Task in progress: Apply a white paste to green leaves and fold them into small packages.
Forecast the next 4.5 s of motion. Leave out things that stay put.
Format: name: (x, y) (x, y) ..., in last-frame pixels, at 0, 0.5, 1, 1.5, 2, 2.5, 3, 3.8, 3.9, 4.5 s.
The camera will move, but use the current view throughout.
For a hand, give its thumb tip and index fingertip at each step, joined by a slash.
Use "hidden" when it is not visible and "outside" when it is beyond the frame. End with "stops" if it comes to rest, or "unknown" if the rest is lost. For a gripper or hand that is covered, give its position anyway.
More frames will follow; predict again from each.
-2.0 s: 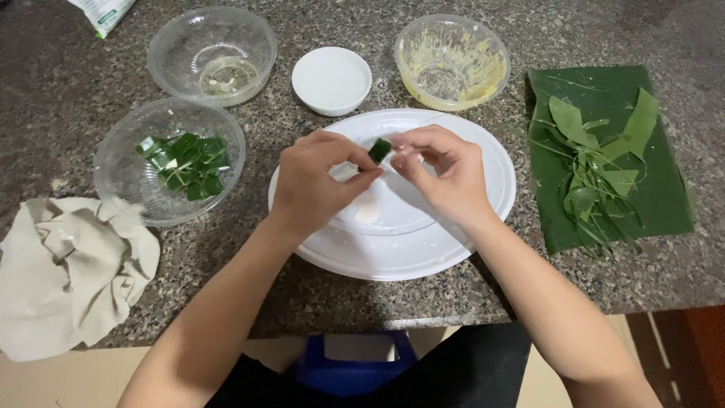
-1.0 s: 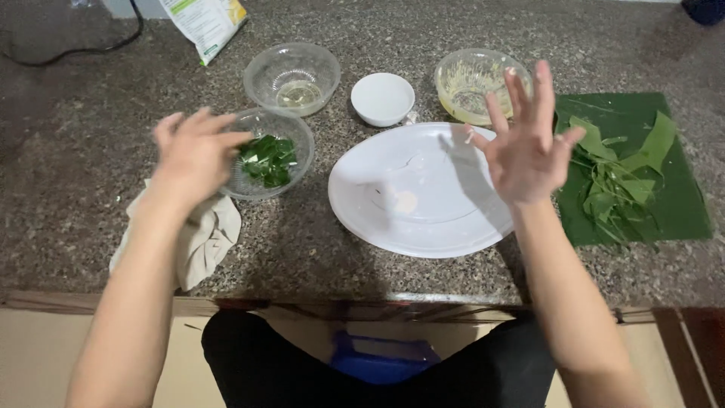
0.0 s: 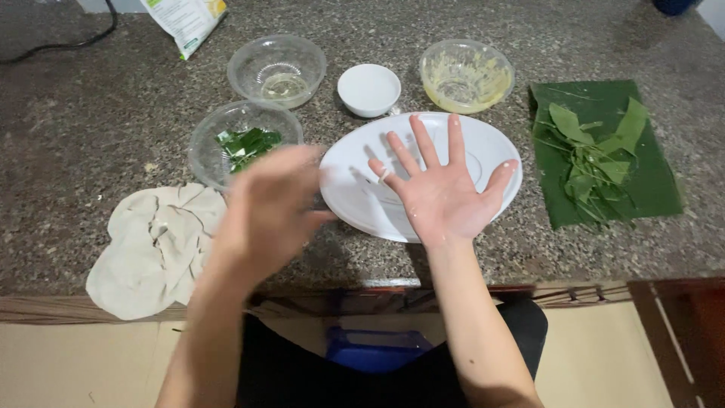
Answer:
beige cloth: (153, 247) (153, 247) (153, 247) (153, 247) (153, 247) (153, 247) (153, 247) (178, 231) (184, 240) (339, 223)
left hand: (327, 215)/(315, 165) (422, 195)/(430, 180) (412, 185)/(418, 178) (403, 190)/(414, 168) (403, 191)/(405, 187) (406, 202)/(410, 192) (399, 195)/(401, 191) (183, 252)/(165, 232) (173, 257)/(173, 239) (352, 197)/(328, 168)
right hand: (523, 162)/(454, 111) (570, 156)/(487, 109) (562, 161)/(486, 104) (610, 176)/(540, 114) (620, 196)/(555, 133) (620, 199)/(555, 138) (614, 199)/(550, 140) (556, 180)/(499, 138) (537, 175)/(484, 130) (463, 245)/(406, 157)

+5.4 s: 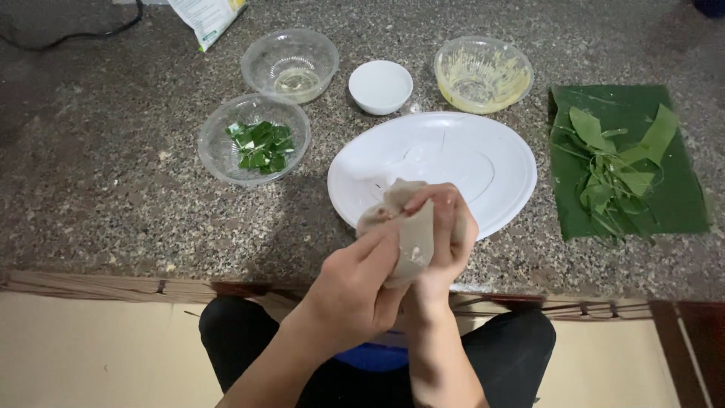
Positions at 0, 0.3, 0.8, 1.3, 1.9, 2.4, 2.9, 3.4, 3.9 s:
beige cloth: (406, 229) (451, 225) (389, 189) (398, 218) (393, 291) (391, 302) (365, 251) (367, 259) (330, 208)
left hand: (415, 270)/(408, 229) (407, 314)/(390, 301) (413, 259)/(433, 227) (376, 245)/(369, 246) (389, 286)/(404, 259) (377, 278)/(392, 253) (336, 237)/(329, 213) (354, 224)/(343, 237) (366, 231)/(381, 227)
right hand: (445, 193)/(418, 208) (518, 165)/(490, 182) (446, 211)/(429, 173) (422, 242)/(409, 192) (395, 267)/(400, 245) (392, 255)/(397, 235) (402, 224)/(408, 212) (360, 292)/(344, 278) (333, 261)/(326, 237)

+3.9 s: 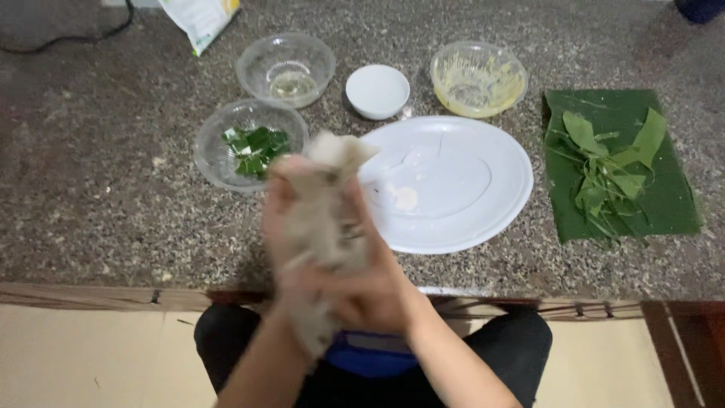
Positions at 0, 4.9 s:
beige cloth: (323, 227) (491, 248)
left hand: (359, 247)/(374, 242) (398, 351)/(401, 319)
right hand: (327, 280)/(319, 256) (526, 164)/(525, 159)

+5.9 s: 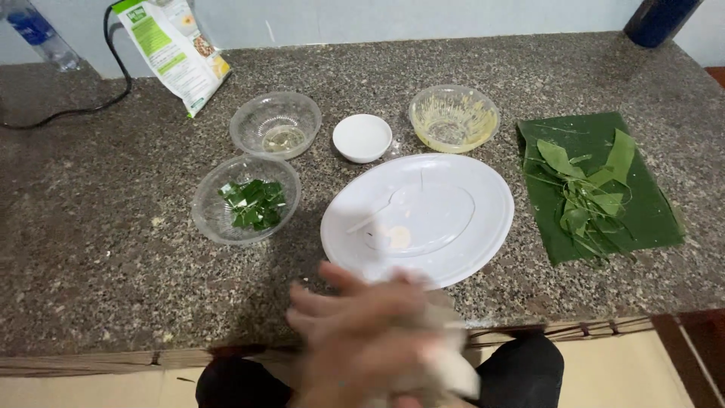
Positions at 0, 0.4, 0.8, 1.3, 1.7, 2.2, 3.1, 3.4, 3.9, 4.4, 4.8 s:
beige cloth: (444, 354) (416, 330) (342, 292) (204, 331) (344, 310) (8, 277) (144, 297) (124, 265) (114, 279) (94, 260) (112, 255)
left hand: (431, 340)/(432, 332) (410, 376)/(417, 356) (307, 317)/(344, 277) (156, 326)/(179, 299) (348, 325)/(335, 299) (16, 298)/outside (126, 304)/(112, 285) (100, 288)/(91, 269) (98, 296)/(111, 256) (86, 284)/(79, 254) (105, 281)/(92, 250)
right hand: (364, 279)/(352, 285) (439, 309)/(426, 282) (345, 332)/(339, 303) outside/(320, 398) (403, 332)/(387, 315) (524, 319)/(508, 297) (550, 354)/(524, 321) (553, 350)/(530, 317) (558, 334)/(541, 317) (537, 340)/(519, 324) (524, 353)/(505, 327)

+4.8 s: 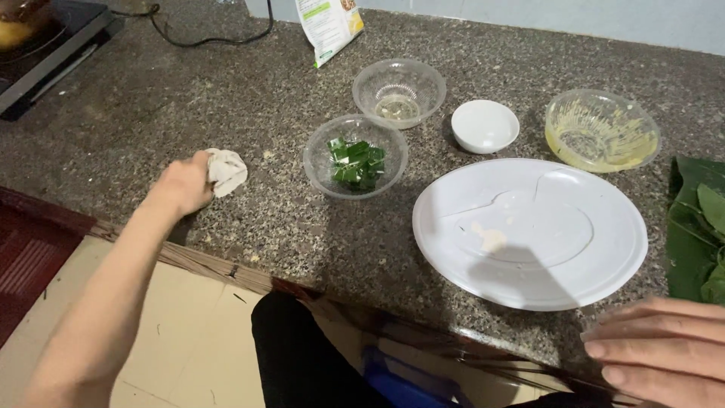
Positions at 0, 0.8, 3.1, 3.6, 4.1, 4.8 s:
beige cloth: (223, 171) (205, 203) (33, 188) (40, 176) (273, 209) (218, 188)
left hand: (214, 192)/(210, 162) (183, 220)/(189, 193) (65, 209)/(46, 201) (50, 182)/(32, 185) (291, 247)/(298, 234) (241, 211)/(241, 196)
right hand: (615, 406)/(606, 370) outside/(654, 385) unknown

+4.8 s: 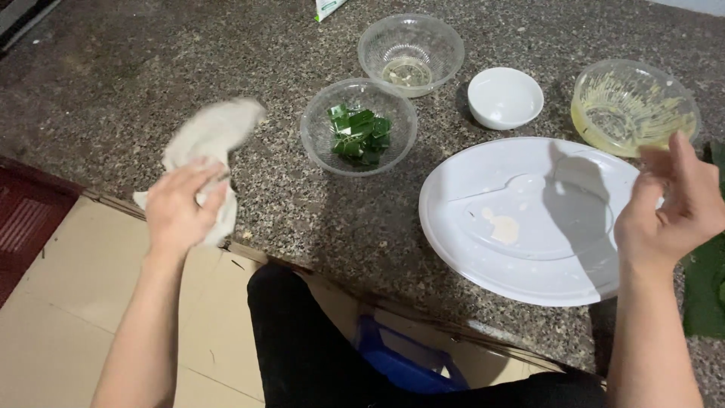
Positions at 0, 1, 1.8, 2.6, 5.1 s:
beige cloth: (202, 164) (196, 162) (241, 178) (86, 131) (51, 89)
left hand: (227, 191)/(227, 173) (233, 182)/(222, 163) (275, 205)/(266, 177) (129, 126)/(105, 118) (83, 87)/(61, 77)
right hand: (655, 165)/(672, 140) (641, 171)/(652, 145) (605, 170)/(637, 146) (616, 177)/(626, 154) unknown

